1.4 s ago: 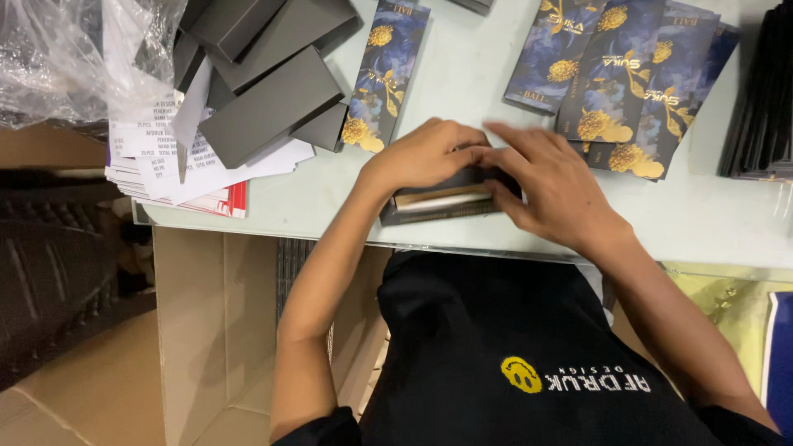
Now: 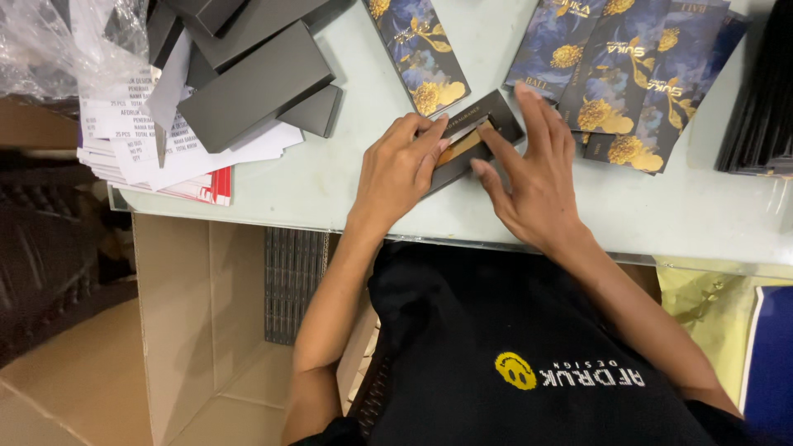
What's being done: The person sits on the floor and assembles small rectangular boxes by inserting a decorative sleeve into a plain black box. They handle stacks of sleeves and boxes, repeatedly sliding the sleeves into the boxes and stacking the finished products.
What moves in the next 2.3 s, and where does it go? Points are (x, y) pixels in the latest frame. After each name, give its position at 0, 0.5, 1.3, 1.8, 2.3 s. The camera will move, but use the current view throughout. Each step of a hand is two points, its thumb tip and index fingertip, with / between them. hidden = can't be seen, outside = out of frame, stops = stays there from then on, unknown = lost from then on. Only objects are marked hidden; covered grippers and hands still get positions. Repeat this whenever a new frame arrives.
black box with gold-lined window: (461, 145) (488, 142) (453, 137) (474, 211) (488, 238)
left hand: (442, 144)/(448, 120) (464, 140)/(452, 101) (430, 136)/(459, 148) (445, 158)/(469, 153) (460, 187)/(476, 181)
right hand: (476, 161)/(480, 131) (496, 139)/(490, 126) (446, 148)/(450, 149) (465, 204)/(451, 179) (472, 217)/(466, 203)

